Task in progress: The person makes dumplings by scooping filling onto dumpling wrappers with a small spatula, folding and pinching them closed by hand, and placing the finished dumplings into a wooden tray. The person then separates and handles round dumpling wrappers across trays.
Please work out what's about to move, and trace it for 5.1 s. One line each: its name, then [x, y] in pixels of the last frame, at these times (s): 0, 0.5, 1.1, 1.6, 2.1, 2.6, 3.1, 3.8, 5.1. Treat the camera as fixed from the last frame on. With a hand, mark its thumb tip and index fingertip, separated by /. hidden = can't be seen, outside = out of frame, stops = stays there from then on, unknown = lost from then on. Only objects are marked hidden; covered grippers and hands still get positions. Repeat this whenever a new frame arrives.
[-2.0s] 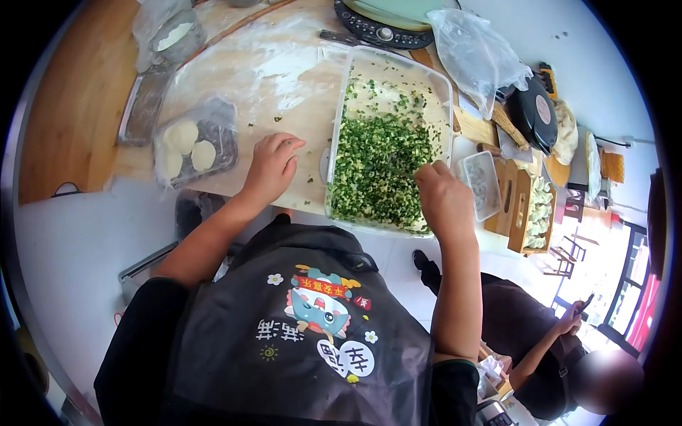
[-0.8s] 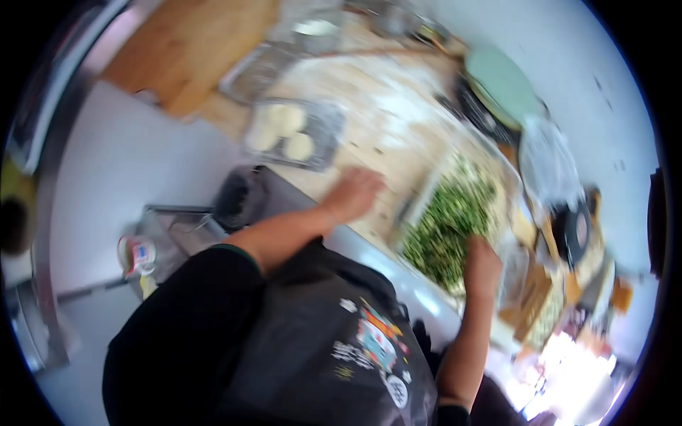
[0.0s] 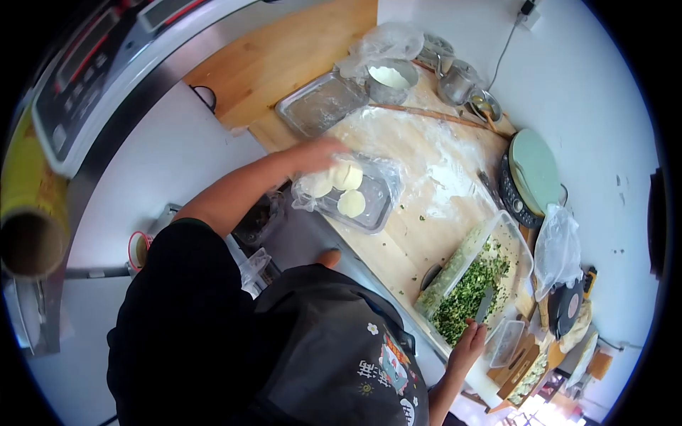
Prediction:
small metal spatula: [484, 306] [473, 309] [491, 329] outside outside outside [393, 320] hidden [404, 231]
empty metal tray: [322, 104] [321, 107] [429, 171] [448, 169] stops
metal tray of dumpling wrappers: [350, 192] [350, 192] [350, 192] [350, 192] [350, 192] [350, 192] [342, 164] [346, 157] [355, 184]
clear plastic cover sheet: [351, 184] [351, 184] [351, 184] [351, 184] [351, 184] [351, 184] [353, 160] [357, 154] [363, 181]
stack of round dumpling wrappers: [346, 176] [346, 176] [346, 176] [346, 176] [346, 176] [346, 176] [337, 149] [342, 147] [351, 170]
left hand: [333, 167]/[347, 149] [297, 119]/[296, 124] [404, 175]/[404, 180] [344, 203]/[347, 196] [350, 228]/[357, 214] [380, 220]/[389, 212] [313, 157]/[313, 137] [307, 146]/[312, 149] [302, 145]/[302, 140]
right hand: [475, 325]/[468, 324] [462, 325]/[456, 325] [490, 346]/[507, 334] [401, 403]/[398, 395] outside [390, 385]/[395, 376] [391, 337]/[396, 329] outside [402, 255]/[403, 255]

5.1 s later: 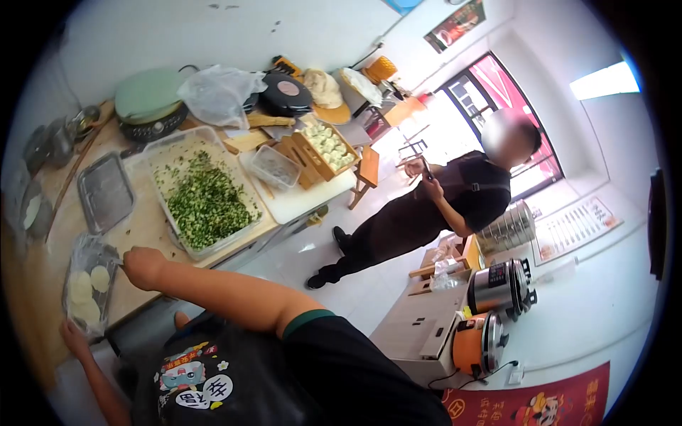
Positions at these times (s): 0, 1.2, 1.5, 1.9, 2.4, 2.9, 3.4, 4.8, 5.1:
small metal spatula: [113, 262] [118, 265] [120, 252] [122, 251] [123, 250] [135, 239] [141, 229] hidden [132, 209]
metal tray of dumpling wrappers: [91, 288] [102, 285] [97, 266] [101, 263] [107, 259] [116, 245] [121, 242] [124, 211] [122, 209]
clear plastic cover sheet: [91, 278] [93, 283] [87, 258] [83, 247] [90, 231] [97, 220] [100, 214] [104, 221] [94, 217]
stack of round dumpling wrappers: [80, 286] [87, 296] [82, 271] [85, 273] [88, 267] [98, 254] [107, 243] [117, 211] [124, 210]
left hand: [68, 321]/[66, 319] [98, 335]/[96, 339] [107, 325]/[110, 334] [95, 300]/[91, 293] [90, 269]/[76, 273] [103, 260]/[87, 263] [110, 253]/[102, 251] [82, 240]/[80, 227] [122, 210]/[121, 203]
right hand: [129, 270]/[134, 267] [119, 286]/[120, 284] [115, 274]/[116, 270] [118, 275]/[119, 267] [119, 273]/[118, 261] [129, 263]/[130, 253] [135, 252]/[136, 245] [132, 195]/[137, 197] [139, 221]/[139, 220]

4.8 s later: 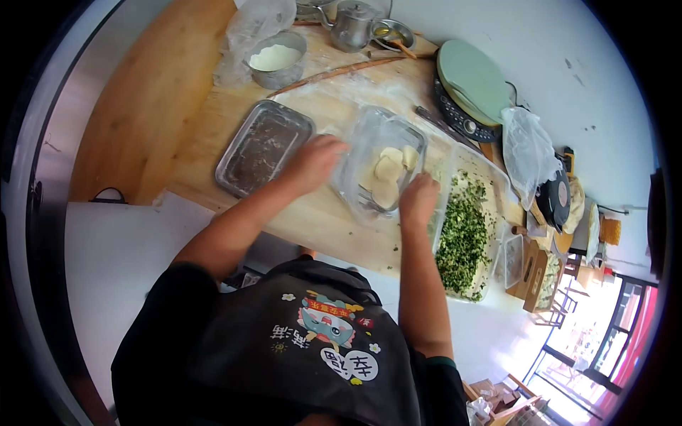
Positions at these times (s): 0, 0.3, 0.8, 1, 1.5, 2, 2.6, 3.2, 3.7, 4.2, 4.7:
small metal spatula: hidden [421, 203] [460, 214] [460, 200] [447, 191] [436, 195] [409, 171] [403, 164] [402, 190] [396, 197] [407, 228]
round dumpling wrapper: hidden hidden [410, 184] [415, 201] [412, 192] [380, 171] [376, 192] [378, 178] [389, 199] [391, 199] [399, 216]
left hand: [334, 158]/[343, 146] [391, 168]/[396, 161] [423, 178]/[421, 178] [421, 196]/[421, 198] [414, 195]/[417, 199] [374, 159]/[391, 162] [376, 179]/[376, 186] [346, 150]/[345, 153] [279, 71]/[280, 68] [325, 77]/[330, 77] [344, 132]/[355, 111]
right hand: [419, 175]/[418, 177] [419, 223]/[416, 216] [441, 221]/[433, 217] [436, 207]/[433, 202] [425, 201]/[429, 207] [421, 203]/[426, 200] [389, 191]/[393, 193] [385, 182]/[388, 188] [394, 205]/[398, 210] [391, 211]/[396, 213] [399, 223]/[402, 225]

